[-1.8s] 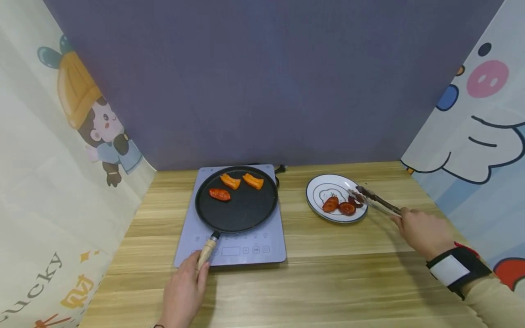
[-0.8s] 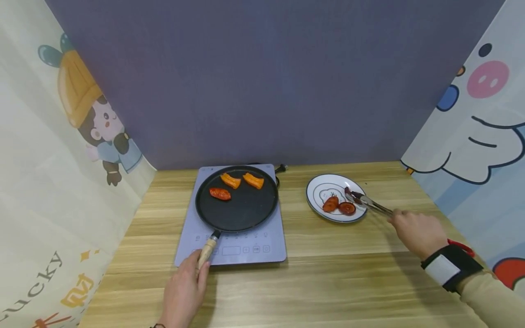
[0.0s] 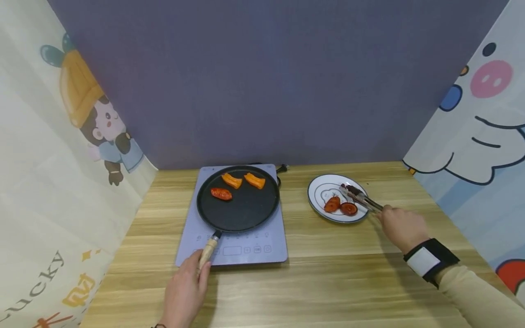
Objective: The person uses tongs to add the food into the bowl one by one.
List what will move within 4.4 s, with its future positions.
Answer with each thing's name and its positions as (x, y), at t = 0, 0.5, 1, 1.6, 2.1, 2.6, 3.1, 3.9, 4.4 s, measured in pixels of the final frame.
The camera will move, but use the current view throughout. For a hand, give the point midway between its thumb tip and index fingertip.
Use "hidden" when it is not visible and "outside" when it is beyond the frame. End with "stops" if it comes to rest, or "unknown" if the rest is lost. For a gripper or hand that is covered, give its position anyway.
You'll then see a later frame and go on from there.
metal tongs with red handle: (371, 203) (369, 203) (368, 200) (366, 197) (354, 191) (334, 191) (313, 192) (291, 199) (287, 201)
dark purple-red food slice: (351, 191) (346, 189) (343, 185) (338, 182) (323, 174) (302, 176) (278, 180) (259, 188) (256, 192)
right hand: (389, 221) (387, 219) (387, 216) (386, 215) (375, 207) (357, 206) (334, 206) (310, 210) (304, 211)

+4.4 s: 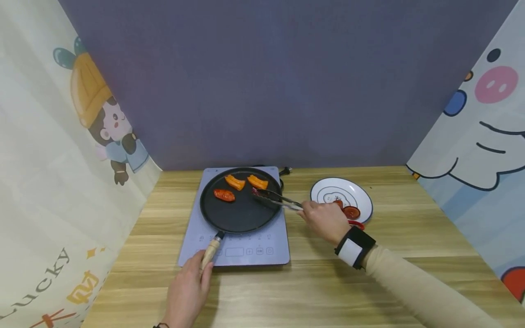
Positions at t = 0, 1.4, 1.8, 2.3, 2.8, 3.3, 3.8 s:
metal tongs with red handle: (290, 203) (286, 202) (284, 204) (287, 209) (292, 210) (300, 206) (322, 201)
right hand: (306, 213) (302, 213) (302, 213) (303, 219) (307, 221) (320, 219) (340, 215)

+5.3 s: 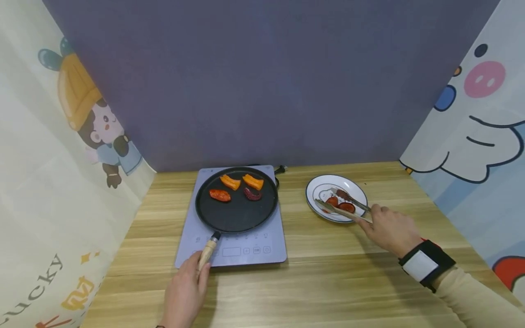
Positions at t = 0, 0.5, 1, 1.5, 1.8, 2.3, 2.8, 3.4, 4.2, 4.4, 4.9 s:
metal tongs with red handle: (352, 210) (352, 210) (346, 206) (347, 207) (346, 206) (346, 207) (346, 206) (346, 206) (345, 205) (346, 204) (344, 197)
red-orange chicken wing: (331, 204) (331, 204) (325, 198) (325, 196) (324, 194) (324, 194) (324, 193) (323, 193) (322, 191) (321, 190) (317, 185)
right hand: (373, 223) (372, 225) (365, 221) (365, 221) (366, 219) (366, 220) (366, 218) (366, 218) (365, 218) (365, 218) (365, 213)

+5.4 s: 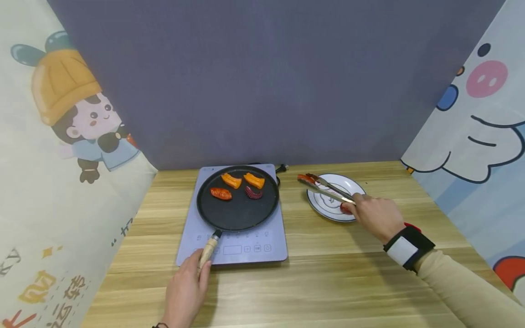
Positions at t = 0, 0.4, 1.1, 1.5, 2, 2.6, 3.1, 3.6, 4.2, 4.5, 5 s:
metal tongs with red handle: (335, 192) (322, 191) (299, 196) (280, 202) (262, 210) (253, 214) (250, 214) (253, 216) (253, 214) (253, 214) (260, 210)
red-orange chicken wing: (306, 179) (293, 179) (268, 187) (249, 194) (232, 204) (224, 208) (221, 209) stops
right hand: (356, 210) (347, 208) (322, 210) (303, 213) (285, 219) (273, 223) (268, 223) (273, 226) (272, 224) (272, 224) (280, 221)

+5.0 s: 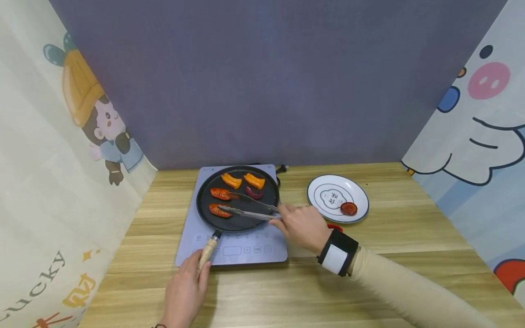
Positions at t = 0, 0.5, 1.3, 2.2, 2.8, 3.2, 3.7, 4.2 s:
metal tongs with red handle: (260, 210) (282, 210) (318, 216) (352, 216) (365, 218) (373, 221) (373, 222) (364, 218)
right hand: (280, 221) (304, 223) (338, 231) (373, 234) (387, 236) (395, 240) (395, 243) (385, 238)

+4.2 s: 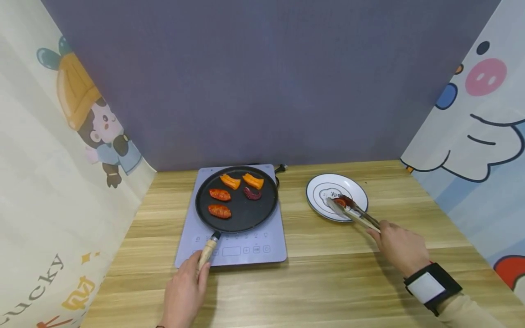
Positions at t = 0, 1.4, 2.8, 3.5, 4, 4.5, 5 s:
metal tongs with red handle: (363, 217) (355, 214) (331, 208) (311, 209) (296, 210) (284, 213) (277, 217)
round red tomato slice: (340, 203) (333, 202) (303, 193) (284, 196) (269, 197) (256, 202) (251, 205)
right hand: (383, 236) (376, 233) (352, 225) (333, 225) (318, 225) (304, 228) (297, 233)

